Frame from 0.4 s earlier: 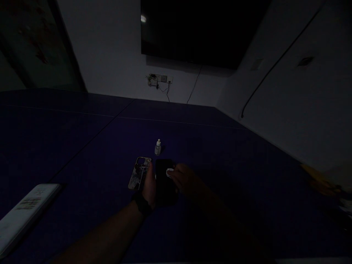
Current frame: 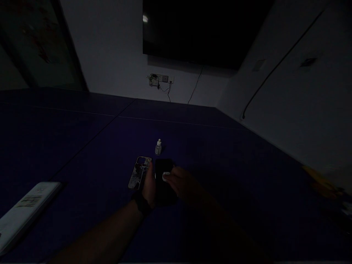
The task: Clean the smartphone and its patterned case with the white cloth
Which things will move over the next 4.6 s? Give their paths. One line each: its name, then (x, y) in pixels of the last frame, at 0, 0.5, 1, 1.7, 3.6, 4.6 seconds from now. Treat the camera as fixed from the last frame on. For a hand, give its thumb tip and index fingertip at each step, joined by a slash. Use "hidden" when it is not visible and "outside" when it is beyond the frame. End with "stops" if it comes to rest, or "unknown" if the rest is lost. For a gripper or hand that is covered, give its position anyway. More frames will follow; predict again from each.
white cloth: (166, 176) (168, 181) (174, 176) (173, 174) (164, 172) (158, 178)
right hand: (166, 181)/(163, 181) (168, 185)/(166, 186) (174, 179)/(173, 183) (174, 178)/(172, 181) (165, 178)/(160, 177) (162, 184)/(156, 183)

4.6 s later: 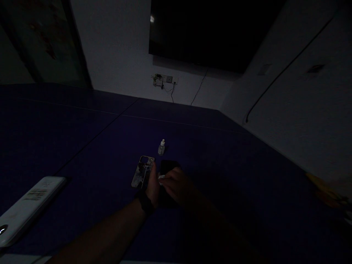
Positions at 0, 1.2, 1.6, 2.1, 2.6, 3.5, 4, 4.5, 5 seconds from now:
black smartphone: hidden (169, 181) (171, 181) (173, 185) (176, 183) (172, 192) (169, 194) stops
white cloth: (162, 178) (175, 176) (174, 181) (178, 182) (189, 192) (190, 193) (193, 188) (181, 191) (186, 192)
right hand: (165, 184)/(160, 183) (176, 181)/(172, 180) (174, 186)/(169, 184) (178, 185)/(174, 184) (182, 195)/(184, 186) (188, 209)/(182, 189) (191, 186)/(186, 186) (182, 194)/(179, 193) (184, 193)/(182, 193)

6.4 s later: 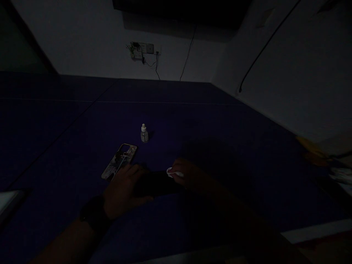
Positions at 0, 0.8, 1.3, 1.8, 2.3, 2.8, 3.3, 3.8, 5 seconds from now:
white cloth: (172, 173) (171, 176) (174, 185) (174, 191) (179, 187) (180, 179) (175, 180) (179, 175) (179, 182)
right hand: (172, 175)/(169, 175) (172, 177)/(169, 178) (176, 189)/(173, 190) (176, 194)/(176, 195) (177, 191)/(176, 191) (180, 182)/(179, 184) (175, 185)/(173, 186) (176, 173)/(173, 172) (176, 186)/(175, 185)

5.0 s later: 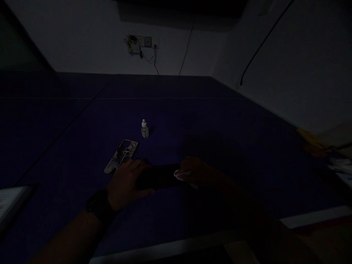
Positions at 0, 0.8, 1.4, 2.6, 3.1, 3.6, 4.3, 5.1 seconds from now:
white cloth: (180, 175) (180, 168) (181, 168) (178, 167) (174, 171) (179, 171) (171, 170) (172, 167)
right hand: (178, 179)/(176, 178) (175, 168)/(175, 168) (176, 168)/(176, 168) (175, 167)/(173, 168) (174, 173)/(172, 172) (176, 173)/(175, 173) (173, 173)/(169, 174) (180, 171)/(170, 172)

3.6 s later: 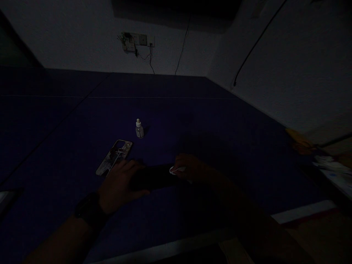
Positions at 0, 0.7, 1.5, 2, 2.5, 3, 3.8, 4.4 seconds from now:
white cloth: (174, 171) (166, 170) (167, 167) (171, 169) (176, 176) (170, 172) (168, 177) (170, 174)
right hand: (171, 173)/(170, 173) (168, 173)/(164, 174) (175, 171)/(165, 172) (182, 177)/(167, 173) (174, 171)/(176, 168) (176, 176)/(169, 175) (178, 190)/(166, 185) (179, 187)/(166, 176)

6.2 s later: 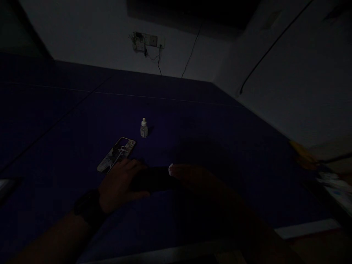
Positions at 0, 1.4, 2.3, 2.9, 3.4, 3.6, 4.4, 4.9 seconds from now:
black smartphone: (153, 179) (153, 180) (151, 180) (149, 180) (147, 179) (147, 179) (145, 179) (142, 180)
white cloth: (171, 170) (166, 172) (162, 184) (158, 175) (155, 177) (155, 175) (154, 174) (147, 174)
right hand: (180, 180)/(168, 175) (174, 181)/(162, 178) (171, 193)/(157, 191) (166, 185)/(155, 182) (164, 186)/(152, 185) (164, 185)/(151, 183) (162, 184)/(150, 182) (157, 185)/(144, 183)

